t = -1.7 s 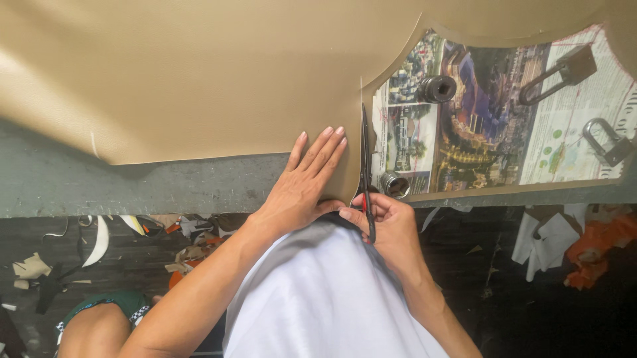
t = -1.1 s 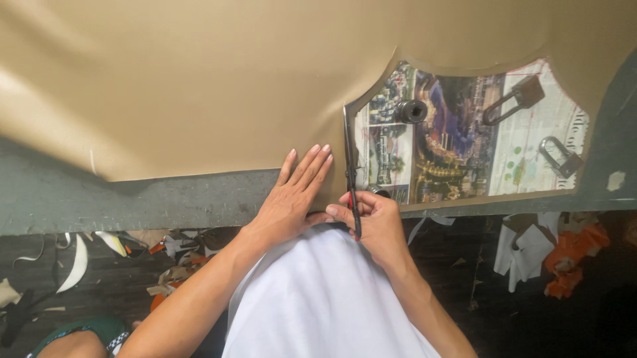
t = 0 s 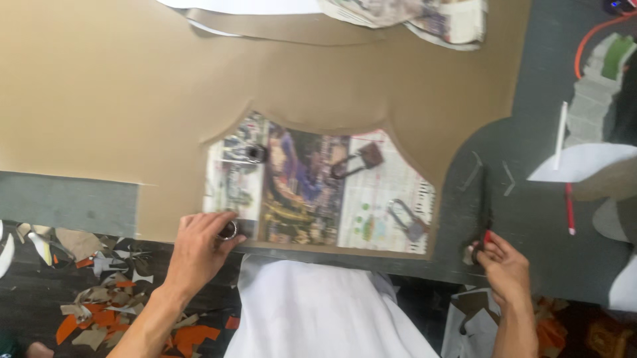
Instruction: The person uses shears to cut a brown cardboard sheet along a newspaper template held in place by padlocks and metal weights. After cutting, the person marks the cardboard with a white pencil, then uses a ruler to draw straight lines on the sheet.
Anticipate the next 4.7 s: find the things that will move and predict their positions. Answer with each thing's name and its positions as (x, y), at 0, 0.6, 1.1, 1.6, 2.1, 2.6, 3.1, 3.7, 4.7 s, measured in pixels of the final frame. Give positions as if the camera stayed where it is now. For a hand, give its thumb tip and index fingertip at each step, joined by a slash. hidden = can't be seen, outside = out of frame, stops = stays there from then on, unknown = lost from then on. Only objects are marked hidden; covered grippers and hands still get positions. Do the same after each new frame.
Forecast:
shears with red and black handles: (485, 219) (532, 174) (531, 171) (531, 171) (528, 175) (528, 182) (540, 193) (447, 140) (413, 146)
shiny silver socket weight: (228, 230) (488, 202) (498, 195) (508, 188) stops
silver padlock: (409, 222) (409, 222) (409, 222) (412, 208) (416, 235) stops
newspaper template with city photo: (311, 189) (311, 189) (311, 189) (311, 189) (311, 189) (323, 194) (310, 201) stops
shaped brown panel with white backing: (311, 191) (311, 191) (311, 191) (311, 191) (311, 191) (319, 196) (308, 204) stops
left hand: (246, 240)/(240, 212) (484, 215)/(495, 186) (357, 161)/(344, 136) (282, 144)/(260, 125) (416, 188)/(414, 161) (427, 208)/(422, 182) (402, 174)/(387, 157) (401, 171)/(387, 152) (402, 170)/(378, 154)
right hand: (475, 255)/(487, 237) (520, 209)/(531, 191) (480, 187)/(480, 172) (413, 226)/(411, 201) (523, 192)/(532, 181) (522, 211)/(527, 190) (571, 217)/(545, 192) (486, 139)/(465, 151) (440, 169)/(433, 156)

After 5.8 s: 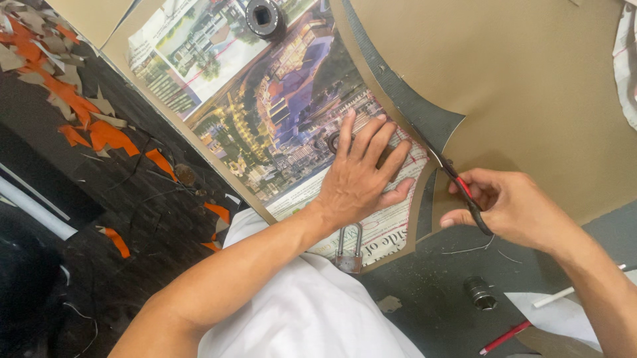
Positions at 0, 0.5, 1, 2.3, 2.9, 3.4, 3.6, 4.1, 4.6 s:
shears with red and black handles: (450, 170) (449, 168) (451, 167) (446, 170) (445, 170) (446, 170) (446, 170) (447, 170) (441, 242)
right hand: (444, 221)/(453, 195) (440, 218)/(456, 195) (437, 213)/(460, 189) (431, 215)/(449, 195) (432, 215)/(448, 196) (435, 213)/(450, 194) (437, 214)/(447, 195) (437, 212)/(449, 193) (408, 272)/(423, 251)

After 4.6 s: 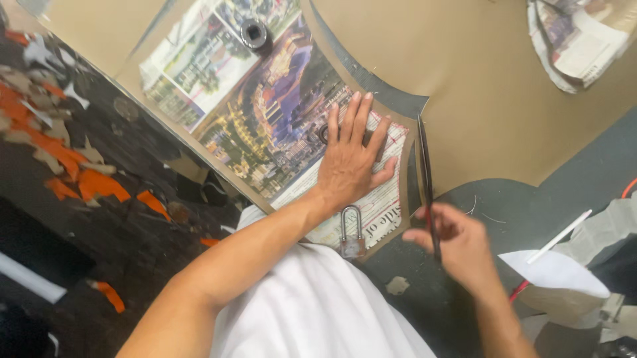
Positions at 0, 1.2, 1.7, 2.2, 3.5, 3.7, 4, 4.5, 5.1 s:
shears with red and black handles: (428, 189) (499, 275) stops
dark socket weight: (255, 35) (256, 40) (433, 212) (479, 237) stops
rusty brown padlock: (346, 136) (346, 136) (346, 136) (376, 135) (498, 196) stops
silver padlock: (352, 235) (352, 235) (403, 241) (468, 278) (475, 273) stops
newspaper template with city photo: (279, 119) (279, 119) (279, 119) (279, 119) (302, 112) (325, 159) (413, 214) (345, 116) (353, 104)
shaped brown panel with white backing: (279, 121) (279, 121) (279, 121) (279, 121) (315, 121) (342, 172) (597, 293) (341, 132) (365, 146)
white pencil: (559, 236) (559, 236) (559, 236) (559, 236) (595, 215) (631, 228) outside (497, 261) (406, 245)
left hand: (393, 160)/(386, 119) (269, 58)/(261, 12) (417, 214)/(448, 200) (426, 170)/(459, 131) (374, 150)/(386, 149) (388, 166)/(415, 164) (366, 151)/(482, 162) (255, 78)/(241, 69) (248, 5)/(244, 5)
right hand: (409, 237)/(418, 218) (393, 263)/(426, 248) (385, 247)/(422, 232) (451, 270)/(475, 271) (570, 224)/(592, 223) (599, 239)/(624, 237) outside (491, 264)/(511, 253) (409, 233)/(405, 221)

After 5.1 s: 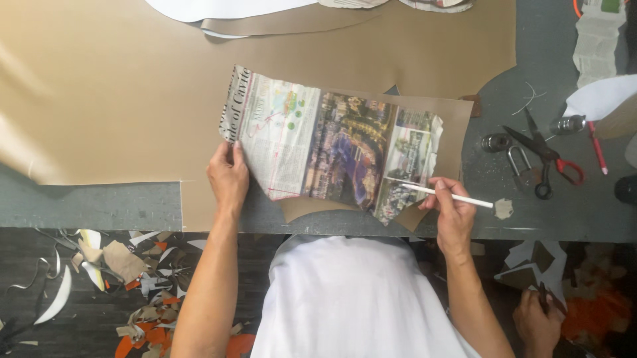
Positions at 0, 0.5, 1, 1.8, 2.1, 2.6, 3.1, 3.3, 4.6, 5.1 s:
newspaper template with city photo: (333, 147) (166, 91) (185, 113) stops
white pencil: (448, 195) (417, 203) (364, 205) (388, 200) (394, 205) (372, 198) (284, 181) (283, 166) (457, 174) (471, 180)
left hand: (235, 144)/(234, 147) (82, 134)/(95, 132) (324, 201)/(319, 169) (340, 205)/(335, 171) (341, 206)/(335, 172) (275, 198)/(265, 174) (265, 196)/(252, 162) (266, 195)/(252, 162) (413, 195)/(427, 148) (411, 194)/(430, 144)
right hand: (440, 185)/(430, 181) (401, 190)/(397, 181) (349, 197)/(347, 187) (371, 194)/(369, 186) (380, 196)/(379, 187) (353, 191)/(350, 183) (271, 182)/(259, 177) (271, 172)/(261, 169) (442, 164)/(443, 157) (451, 172)/(447, 170)

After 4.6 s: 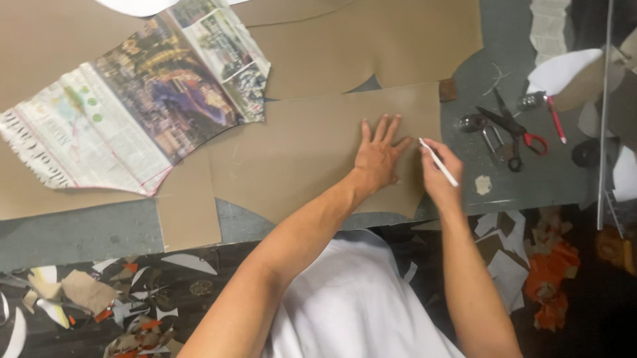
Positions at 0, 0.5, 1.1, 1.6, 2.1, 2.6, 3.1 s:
shaped brown panel with white backing: (326, 151) (326, 151) (330, 158) (313, 166) (303, 169) (254, 176) (373, 186)
white pencil: (438, 162) (451, 168) (464, 181) (422, 179) (403, 168) (311, 195) (404, 235)
left hand: (395, 183)/(409, 136) (393, 183)/(411, 132) (401, 178)/(404, 142) (240, 181)/(209, 158) (235, 172)/(225, 151) (258, 187)/(248, 154) (346, 240)/(331, 165)
right hand: (423, 152)/(424, 145) (432, 160)/(427, 158) (454, 161)/(458, 151) (395, 160)/(408, 145) (382, 158)/(395, 144) (290, 187)/(297, 162) (374, 202)/(380, 189)

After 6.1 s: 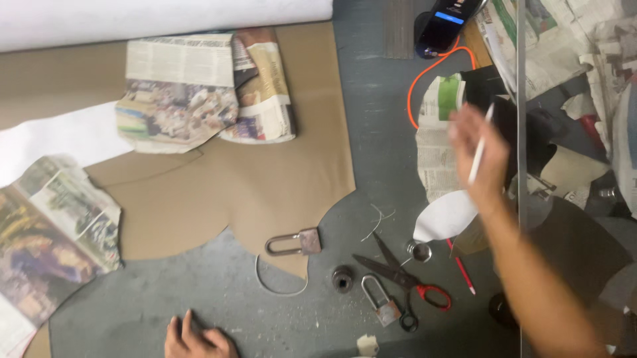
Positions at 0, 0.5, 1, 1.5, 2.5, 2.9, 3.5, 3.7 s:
shears with red and black handles: (403, 278) (359, 288) (327, 311) outside stops
shiny silver socket weight: (419, 251) (419, 251) (403, 251) (398, 239) stops
rusty brown padlock: (297, 243) (297, 243) (297, 243) (260, 255) (151, 340) (151, 340) hidden hidden
silver padlock: (381, 302) (333, 308) (307, 331) outside stops
newspaper template with city photo: (40, 249) (40, 249) (40, 249) outside (52, 251) (133, 182) (191, 145) (177, 155)
white pencil: (481, 144) (349, 277) (359, 270) (246, 287) (29, 285) (194, 228) (276, 150) (285, 181)
red pencil: (462, 268) (462, 268) (409, 286) (392, 276) stops
left hand: (201, 333)/(183, 319) (164, 329)/(150, 314) outside (21, 341)/outside outside outside (55, 259)/(36, 226) (44, 265)/(26, 232)
right hand: (452, 131)/(465, 108) (325, 275)/(329, 247) (345, 269)/(351, 252) (234, 288)/(234, 274) outside (164, 213)/(173, 199) (250, 145)/(262, 132) (265, 172)/(275, 158)

